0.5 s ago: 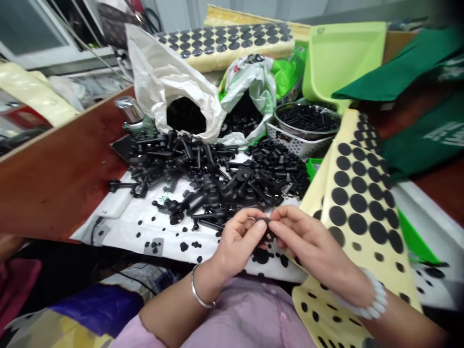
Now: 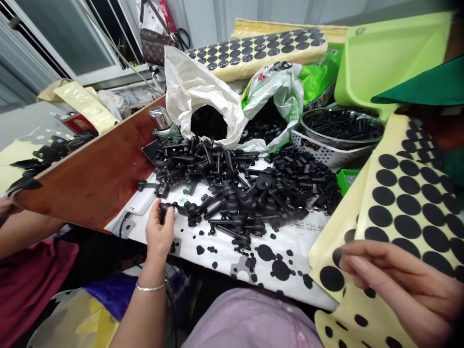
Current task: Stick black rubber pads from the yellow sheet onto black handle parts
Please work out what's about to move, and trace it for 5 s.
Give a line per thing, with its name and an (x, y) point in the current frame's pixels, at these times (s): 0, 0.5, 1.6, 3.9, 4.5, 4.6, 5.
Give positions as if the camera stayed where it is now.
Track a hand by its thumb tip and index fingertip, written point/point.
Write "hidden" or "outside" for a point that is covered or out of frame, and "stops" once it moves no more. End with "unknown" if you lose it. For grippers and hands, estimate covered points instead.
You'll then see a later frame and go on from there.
yellow sheet of black pads: (402, 237) (422, 281) (416, 249) (444, 247) stops
black plastic handle part: (163, 212) (171, 218) stops
black plastic handle part: hidden hidden hidden (235, 167) (309, 248) (309, 247) (313, 246)
round black rubber pad: hidden (391, 267) (382, 268) hidden (352, 241) (346, 241) (333, 241)

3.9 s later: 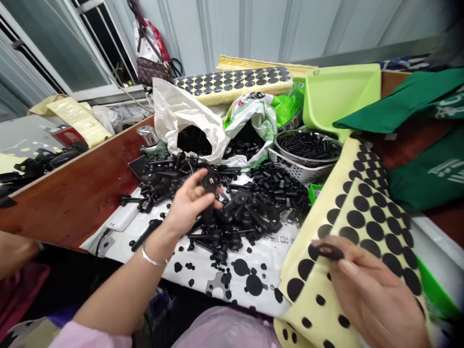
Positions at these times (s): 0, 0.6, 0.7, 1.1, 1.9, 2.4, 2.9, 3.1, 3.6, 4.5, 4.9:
black plastic handle part: (208, 184) (275, 259) (275, 259) (277, 257) (275, 255) (272, 260) (273, 260) (271, 260) (271, 267) (267, 268) (265, 272)
round black rubber pad: hidden (297, 252) (293, 252) (285, 252) (281, 249) (279, 246) (279, 246) (276, 243) (276, 252) (259, 264) (256, 271)
left hand: (216, 194)/(210, 173) (286, 257)/(277, 232) (286, 258)/(277, 233) (285, 267)/(278, 235) (283, 255)/(277, 235) (279, 253)/(276, 235) (278, 251)/(275, 235) (277, 251)/(273, 237) (269, 240)/(274, 246) (252, 243)/(272, 244) (248, 252)/(270, 241)

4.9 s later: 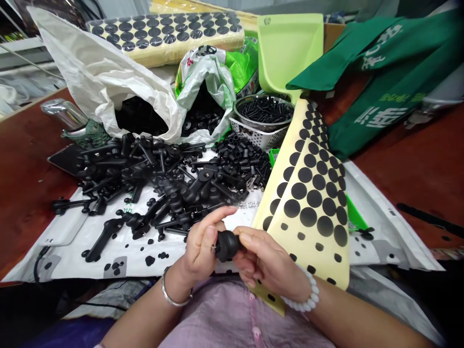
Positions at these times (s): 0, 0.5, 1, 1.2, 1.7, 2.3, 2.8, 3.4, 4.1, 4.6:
yellow sheet of black pads: (312, 217) (312, 217) (312, 217) (312, 217) (312, 217) (312, 217) (312, 217) (317, 228) (326, 216) (319, 207)
black plastic handle part: (226, 246) (232, 238) (232, 238) (232, 232) (232, 247) (234, 303) (143, 206) (153, 206) stops
round black rubber pad: (218, 246) (224, 235) (231, 236) (236, 228) (240, 241) (183, 216) (147, 200) (156, 194) stops
round black rubber pad: hidden hidden hidden hidden hidden hidden hidden (300, 210) (298, 210) (289, 220)
left hand: (211, 229)/(233, 211) (221, 237)/(236, 217) (245, 251)/(230, 207) (240, 239)/(228, 204) (235, 257)/(235, 214) (231, 335)/(259, 294) (152, 209)/(143, 190) (221, 222)/(220, 202) (302, 218)/(307, 211) (291, 209)/(284, 218)
right hand: (237, 233)/(239, 256) (243, 233)/(237, 249) (247, 234)/(246, 256) (248, 235)/(247, 247) (234, 253)/(235, 232) (242, 316)/(226, 284) (291, 234)/(281, 212) (336, 221)/(328, 208) (307, 210)/(301, 201) (299, 215)/(293, 218)

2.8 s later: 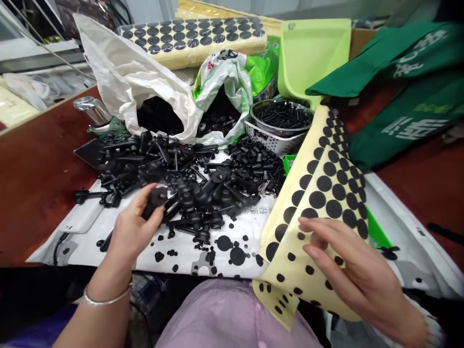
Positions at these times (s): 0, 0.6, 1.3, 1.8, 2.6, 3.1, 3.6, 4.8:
yellow sheet of black pads: (323, 217) (331, 240) (330, 230) (322, 219) (296, 217) (288, 201) stops
black plastic handle part: hidden hidden hidden hidden hidden hidden (221, 147) (230, 169)
round black rubber pad: hidden (316, 220) (313, 219) (304, 228) (299, 201) (281, 184) (304, 179) hidden
left hand: (164, 206)/(156, 186) (232, 225)/(232, 204) (318, 228)/(323, 221) (306, 218)/(297, 227) (272, 173)/(276, 172) (225, 159)/(224, 156) (211, 154)/(220, 145) (217, 165)/(216, 162)
right hand: (308, 243)/(298, 219) (356, 234)/(348, 220) (323, 220)/(316, 210) (316, 224)/(308, 227) (312, 207)/(309, 206) (294, 186)/(290, 187) (307, 194)/(305, 185) unknown

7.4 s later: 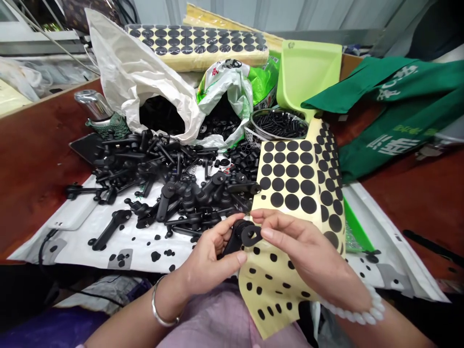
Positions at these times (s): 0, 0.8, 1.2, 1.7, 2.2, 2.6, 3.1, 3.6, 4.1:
yellow sheet of black pads: (284, 208) (284, 208) (284, 208) (284, 208) (284, 208) (284, 208) (284, 208) (298, 225) (285, 234)
black plastic handle part: (236, 239) (238, 239) (239, 238) (241, 235) (240, 235) (239, 238) (206, 195) (208, 184) (208, 184)
round black rubber pad: (251, 235) (247, 234) (247, 233) (245, 230) (243, 231) (240, 234) (201, 205) (221, 184) (221, 184)
left hand: (248, 253)/(245, 215) (250, 245)/(248, 218) (250, 244)/(249, 219) (245, 238)/(246, 219) (243, 237)/(244, 222) (243, 237)/(243, 222) (211, 200)/(212, 195) (262, 215)/(262, 194) (288, 244)/(277, 214)
right hand: (260, 227)/(263, 239) (255, 229)/(259, 239) (254, 229)/(258, 239) (252, 229)/(255, 240) (257, 227)/(257, 235) (252, 225)/(258, 215) (265, 228)/(260, 223) (313, 198)/(303, 199) (282, 197)/(282, 203)

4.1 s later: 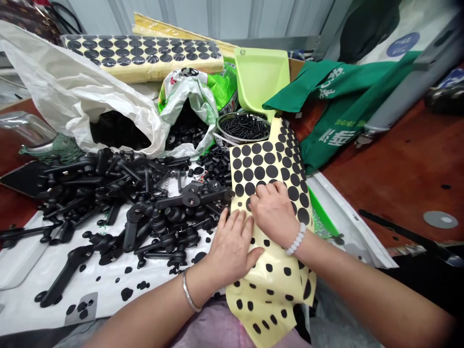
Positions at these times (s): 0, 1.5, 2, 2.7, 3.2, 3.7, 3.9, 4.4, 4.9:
yellow sheet of black pads: (261, 237) (262, 251) stops
black plastic handle part: hidden hidden hidden (245, 221) (233, 238) (230, 245) stops
round black rubber pad: (250, 204) (266, 221) (261, 207) (252, 179) (256, 231) (241, 242) stops
left hand: (264, 247)/(252, 218) (217, 224)/(216, 203) (183, 178)/(180, 174) (235, 235)/(245, 214) (248, 253)/(241, 221) (240, 263)/(242, 220) (242, 263)/(243, 220) (242, 259)/(237, 218) (246, 260)/(239, 218)
right hand: (254, 199)/(255, 205) (279, 223)/(289, 222) unknown

